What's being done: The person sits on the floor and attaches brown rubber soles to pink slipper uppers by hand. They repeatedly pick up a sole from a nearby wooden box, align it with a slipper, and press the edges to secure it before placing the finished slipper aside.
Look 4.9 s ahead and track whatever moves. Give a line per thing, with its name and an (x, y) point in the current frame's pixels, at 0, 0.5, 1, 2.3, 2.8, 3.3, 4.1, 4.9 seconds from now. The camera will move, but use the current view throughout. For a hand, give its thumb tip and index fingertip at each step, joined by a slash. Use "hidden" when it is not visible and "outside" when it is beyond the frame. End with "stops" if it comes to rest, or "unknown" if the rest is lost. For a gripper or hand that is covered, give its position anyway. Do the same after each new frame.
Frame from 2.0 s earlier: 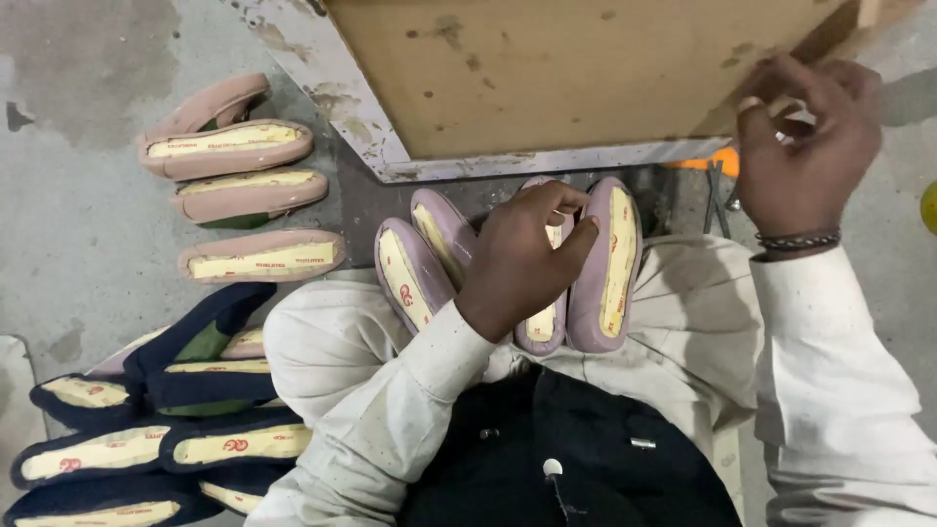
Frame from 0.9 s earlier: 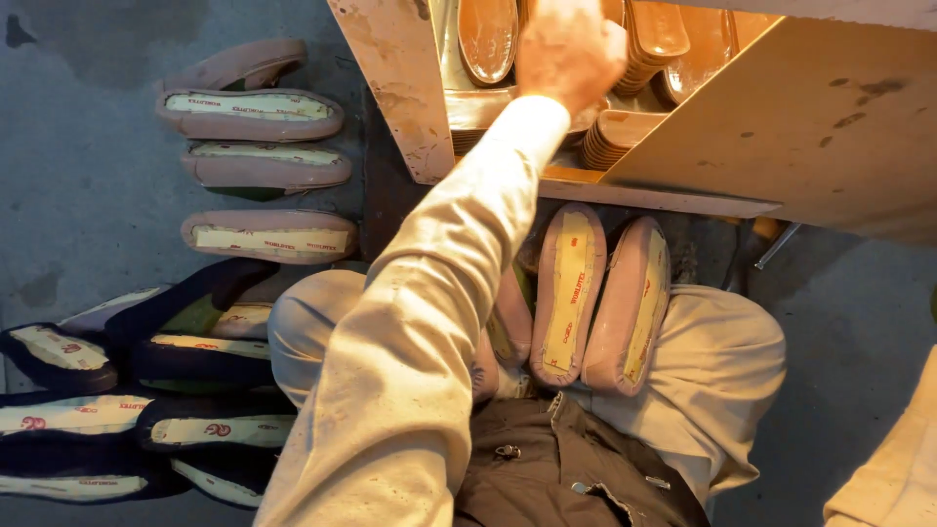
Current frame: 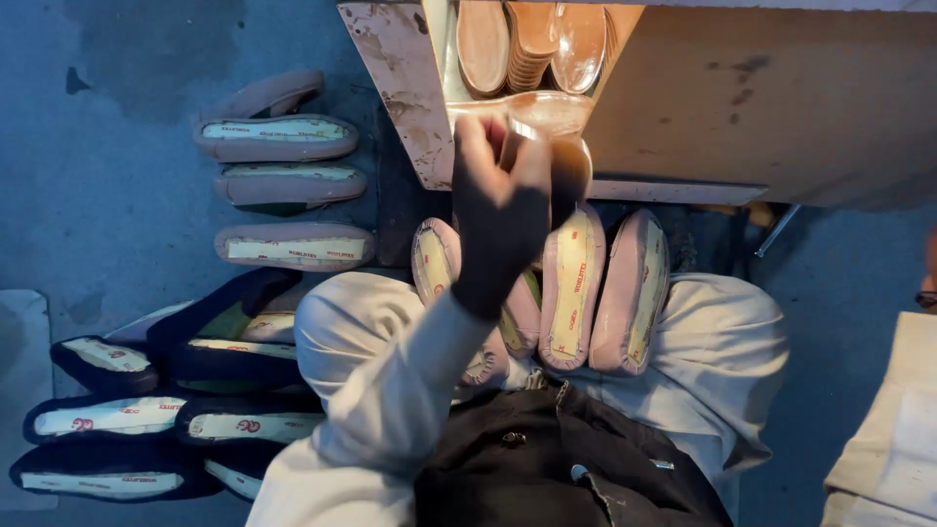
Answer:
brown rubber sole: (556, 168) (708, 312) (839, 350) (312, 377) (334, 381) (336, 380) (370, 357) (397, 368)
pink slipper upper: (631, 293) (631, 293) (659, 299) (272, 380) (284, 374) (299, 377) (313, 363) (380, 374)
left hand: (523, 143)/(503, 143) (683, 223)/(680, 260) (704, 260)/(664, 220) (143, 385)/(220, 295) (228, 353)/(238, 299) (243, 334)/(242, 298) (280, 460)/(248, 442) (395, 484)/(360, 414)

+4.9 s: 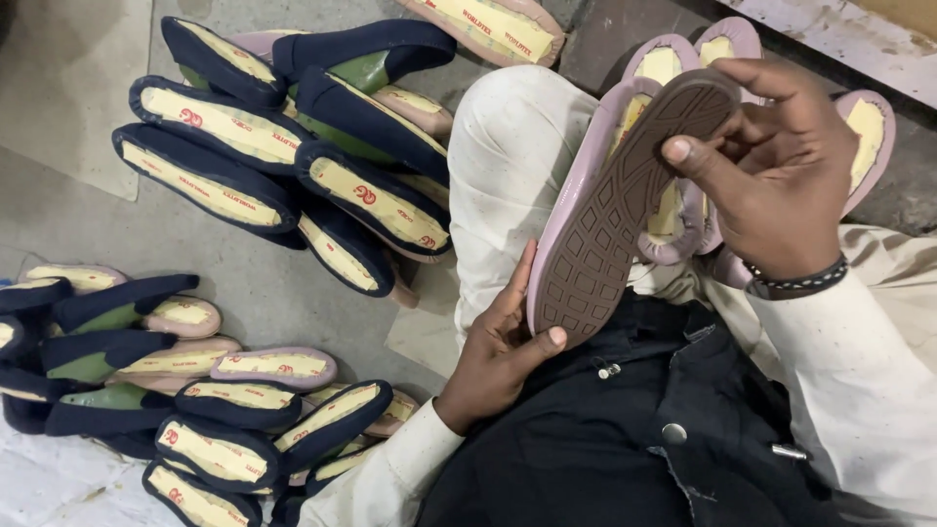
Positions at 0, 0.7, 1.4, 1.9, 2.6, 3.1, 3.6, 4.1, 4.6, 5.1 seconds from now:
brown rubber sole: (622, 205) (605, 206) (591, 208) (602, 214) (606, 274) (619, 276) (613, 236) (579, 258) (572, 258) (563, 225)
pink slipper upper: (583, 205) (576, 200) (566, 203) (576, 208) (608, 223) (621, 229) (650, 241) (615, 265) (607, 263) (602, 228)
left hand: (563, 331)/(529, 241) (555, 327)/(522, 240) (553, 326)/(519, 241) (563, 336)/(533, 247) (646, 226)/(638, 126) (662, 213)/(658, 130) (613, 85)/(647, 51) (634, 235)/(588, 184) (611, 247)/(574, 199) (617, 279)/(577, 215)
right hand: (666, 144)/(719, 70) (640, 144)/(690, 69) (632, 133)/(663, 68) (653, 132)/(663, 83) (654, 218)/(673, 214) (667, 214)/(682, 207) (711, 106)/(677, 70) (597, 160)/(618, 110) (573, 222)/(596, 116) (609, 354)/(633, 240)

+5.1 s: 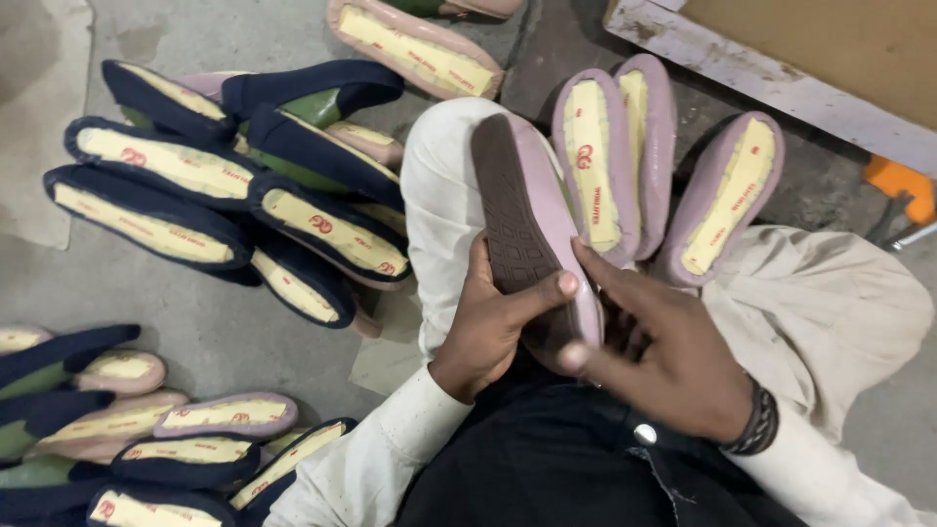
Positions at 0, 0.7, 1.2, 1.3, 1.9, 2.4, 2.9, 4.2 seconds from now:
brown rubber sole: (515, 234) (526, 245) (531, 283) (516, 273) (523, 278) (516, 273) (553, 311) (561, 215)
pink slipper upper: (550, 234) (559, 244) (537, 251) (534, 248) (542, 263) (535, 256) (571, 279) (580, 212)
left hand: (568, 279)/(528, 226) (577, 292)/(517, 227) (464, 280)/(442, 223) (474, 224)/(460, 181) (536, 291)/(497, 206) (551, 274)/(514, 212) (550, 234)/(564, 221) (541, 141)/(520, 121)
right hand: (569, 351)/(579, 243) (514, 156)/(546, 149) (625, 328)/(619, 251) (582, 351)/(593, 273) (560, 329)/(572, 290) (542, 299)/(558, 281) (548, 274)/(571, 238) (562, 324)/(585, 187)

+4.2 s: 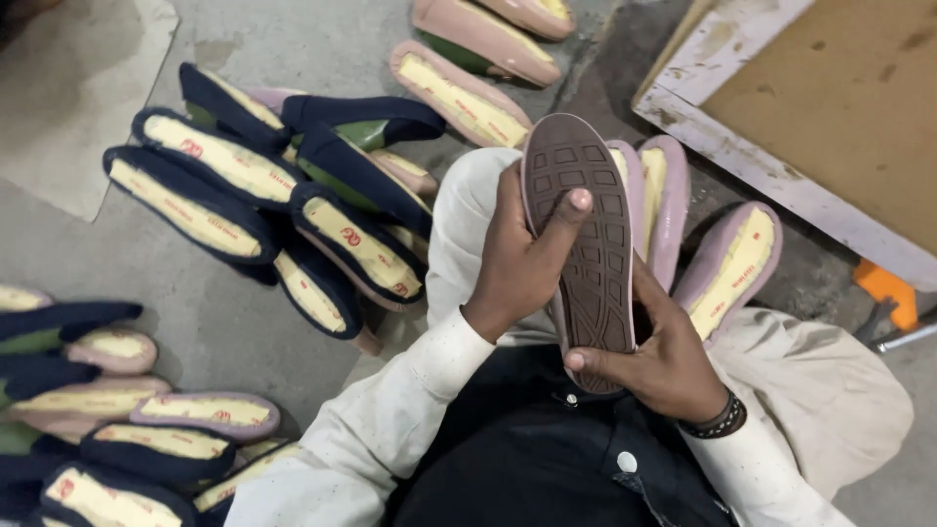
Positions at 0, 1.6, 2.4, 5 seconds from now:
brown wooden box door: (842, 110) (842, 110) (922, 144) hidden
brown rubber sole: (583, 252) hidden outside outside
pink slipper upper: (600, 252) hidden (286, 6) (286, 6)
left hand: (574, 186)/(554, 168) (346, 4)/outside (751, 291)/(707, 288) (851, 19)/(844, 2)
right hand: (567, 356)/(602, 235) (705, 151)/(711, 186) outside unknown

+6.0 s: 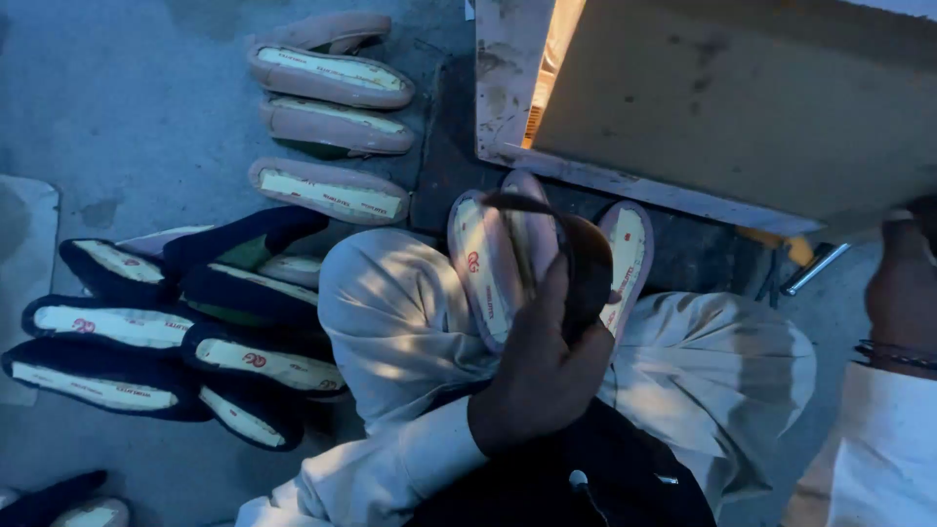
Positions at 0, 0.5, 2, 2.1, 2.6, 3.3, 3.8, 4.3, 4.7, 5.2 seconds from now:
brown rubber sole: (578, 256) (649, 293) (426, 325) (418, 326) (425, 322) (428, 338) (414, 329) (461, 368) (444, 365) (442, 367)
pink slipper upper: (483, 271) (492, 287) (375, 309) (374, 309) (377, 304) (381, 319) (358, 342) (419, 365) (409, 364) (407, 363)
left hand: (601, 319)/(591, 242) (530, 238)/(481, 212) (295, 246)/(369, 193) (283, 259)/(371, 195) (362, 251)/(373, 196) (374, 258)/(362, 214) (283, 360)/(253, 353) (421, 477)/(392, 384) (415, 475)/(388, 386) (413, 471)/(387, 384)

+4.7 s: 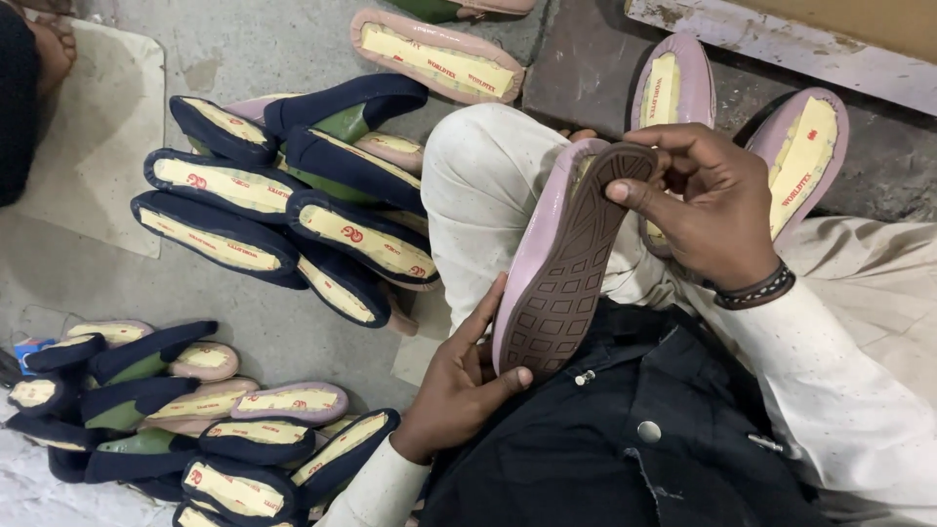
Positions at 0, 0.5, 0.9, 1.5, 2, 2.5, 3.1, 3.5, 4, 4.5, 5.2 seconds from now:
brown rubber sole: (574, 261) (571, 262) (562, 260) (560, 258) (559, 258) (563, 288) (560, 279) (561, 277) (568, 248) (541, 272) (545, 256)
pink slipper upper: (539, 252) (536, 252) (530, 254) (529, 252) (530, 249) (562, 245) (556, 240) (556, 238) (586, 244) (572, 267) (578, 253)
left hand: (531, 370)/(504, 276) (528, 366)/(502, 275) (528, 366)/(500, 276) (526, 364)/(499, 276) (526, 362)/(502, 276) (603, 270)/(583, 153) (585, 241)/(574, 153) (578, 218)/(578, 160) (558, 128)/(577, 89) (567, 259)/(532, 209) (578, 279)/(533, 219)
right hand: (611, 189)/(631, 140) (611, 190)/(635, 143) (593, 187)/(614, 144) (589, 183)/(604, 133) (589, 180)/(594, 134) (601, 241)/(618, 242) (605, 223)/(611, 220) (603, 213)/(619, 222) (619, 151)/(613, 98) (576, 193)/(564, 174) (582, 302)/(597, 262)

